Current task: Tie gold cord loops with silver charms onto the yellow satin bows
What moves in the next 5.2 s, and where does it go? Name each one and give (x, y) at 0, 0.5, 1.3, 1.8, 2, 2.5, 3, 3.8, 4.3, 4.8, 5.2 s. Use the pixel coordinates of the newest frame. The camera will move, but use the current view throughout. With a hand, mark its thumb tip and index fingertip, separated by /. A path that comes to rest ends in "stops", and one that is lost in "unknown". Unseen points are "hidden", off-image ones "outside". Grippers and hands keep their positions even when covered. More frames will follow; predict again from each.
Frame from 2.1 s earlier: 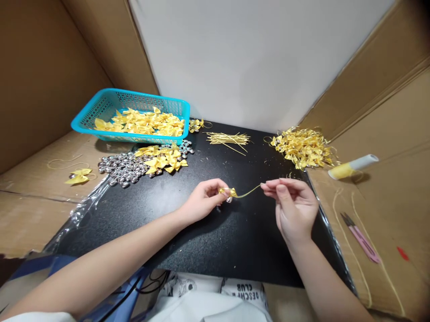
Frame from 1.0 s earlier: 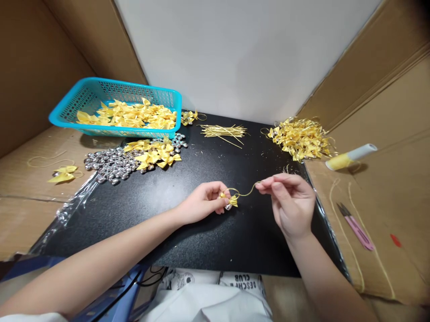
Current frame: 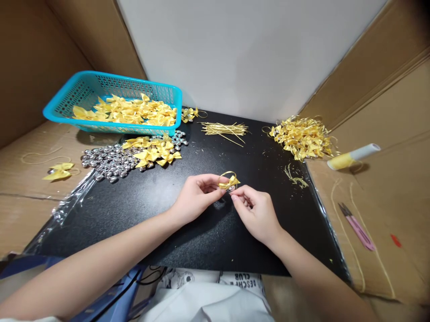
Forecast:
left hand: (230, 192)/(229, 183) (230, 191)/(229, 183) (228, 191)/(229, 182) (230, 191)/(230, 184) (229, 190)/(229, 184) (221, 188)/(232, 188) (224, 188)/(223, 190) (223, 185)/(222, 190) (224, 186)/(223, 191) (225, 187)/(223, 193) (226, 190)/(226, 194)

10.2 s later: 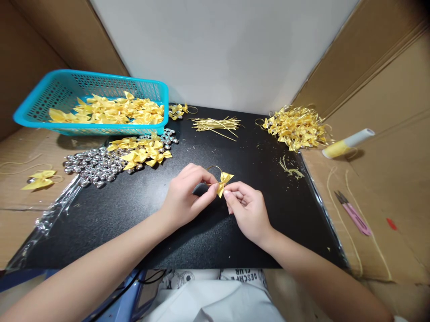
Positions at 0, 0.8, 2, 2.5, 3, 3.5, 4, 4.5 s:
left hand: (215, 184)/(214, 189) (217, 186)/(217, 187) (217, 187)/(215, 194) (216, 184)/(213, 190) (216, 186)/(213, 192) (219, 184)/(215, 188) (224, 187)/(218, 195) (218, 183)/(214, 189)

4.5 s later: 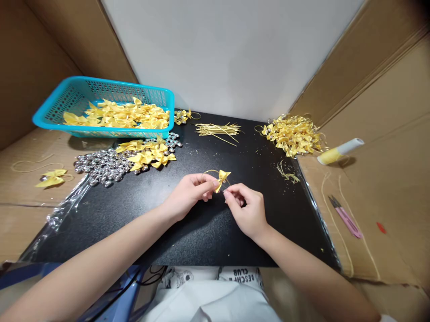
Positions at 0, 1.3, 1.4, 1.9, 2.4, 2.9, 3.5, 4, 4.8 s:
yellow satin bow with charm and gold loop: (222, 179) (221, 183) (220, 182) (221, 182) (220, 183) (220, 185) (220, 184) (220, 183) (213, 178)
needle with yellow thread: (227, 185) (231, 191) (236, 184) (241, 178) (239, 189) (242, 185) (245, 179) (245, 179) (233, 181)
left hand: (220, 185)/(216, 191) (222, 188)/(216, 193) (220, 186)/(214, 191) (220, 186)/(216, 191) (220, 188)/(214, 193) (220, 188)/(215, 194) (218, 189)/(218, 189) (216, 189)/(216, 190) (212, 180)/(211, 182)
right hand: (226, 194)/(225, 198) (243, 191)/(238, 195) (259, 184)/(256, 188) (263, 175)/(264, 172) (261, 184)/(257, 185) (267, 174)/(265, 174) (271, 165)/(269, 165) (273, 164)/(272, 163) (247, 176)/(244, 180)

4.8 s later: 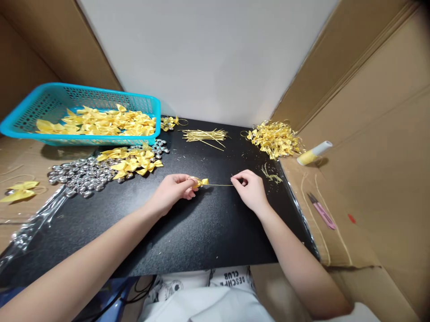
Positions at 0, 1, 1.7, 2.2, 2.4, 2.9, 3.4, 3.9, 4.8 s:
yellow satin bow with charm and gold loop: (201, 182) (207, 188) (209, 189) (206, 185) (209, 186) (209, 187) (210, 187) (211, 187) (212, 190)
pink thread snips: (322, 211) (314, 206) (246, 186) (305, 183) (329, 189) (353, 179) (400, 162) (404, 186) (387, 193)
loose pale yellow string: (313, 219) (313, 219) (244, 210) (285, 188) (344, 214) (327, 204) (347, 190) (346, 195) (335, 210)
left hand: (199, 184)/(199, 187) (203, 186)/(199, 186) (207, 192)/(200, 189) (206, 189)/(199, 187) (208, 189)/(201, 186) (207, 190)/(200, 185) (209, 190)/(201, 187) stops
right hand: (233, 180)/(231, 184) (311, 204)/(316, 209) (248, 189)/(247, 195) (296, 181)/(299, 193) (312, 181)/(322, 201) (343, 187)/(357, 193) (386, 160)/(390, 173) (390, 184)/(376, 188) (358, 194)/(376, 204)

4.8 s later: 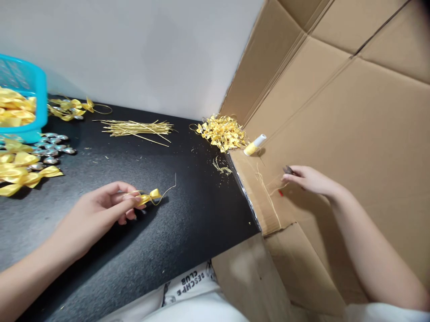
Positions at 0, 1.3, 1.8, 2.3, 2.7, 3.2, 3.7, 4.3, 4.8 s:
yellow satin bow with charm and gold loop: (149, 198) (148, 199) (146, 197) (145, 198) (146, 198) (145, 194) (148, 190) (131, 186) (133, 189)
needle with yellow thread: (169, 189) (166, 189) (166, 187) (167, 184) (167, 184) (162, 191) (164, 188) (146, 193) (159, 189)
pink thread snips: (293, 174) (162, 216) (161, 202) (158, 201) (157, 201) (199, 181) (205, 178) (211, 183) (211, 183)
loose pale yellow string: (269, 191) (259, 188) stops
left hand: (145, 199)/(137, 197) (143, 201)/(137, 200) (143, 200)/(138, 201) (142, 205)/(139, 204) (142, 206)/(140, 204) (141, 199)/(137, 196) (141, 195)/(143, 192) (126, 193)/(122, 190) (120, 195)/(122, 182)
right hand: (281, 176)/(291, 181) (160, 220)/(169, 231) (159, 205)/(168, 206) (157, 204)/(168, 206) (158, 202)/(167, 207) (196, 184)/(200, 181) (201, 178)/(203, 177) (153, 201)/(153, 208) (176, 188)/(175, 194)

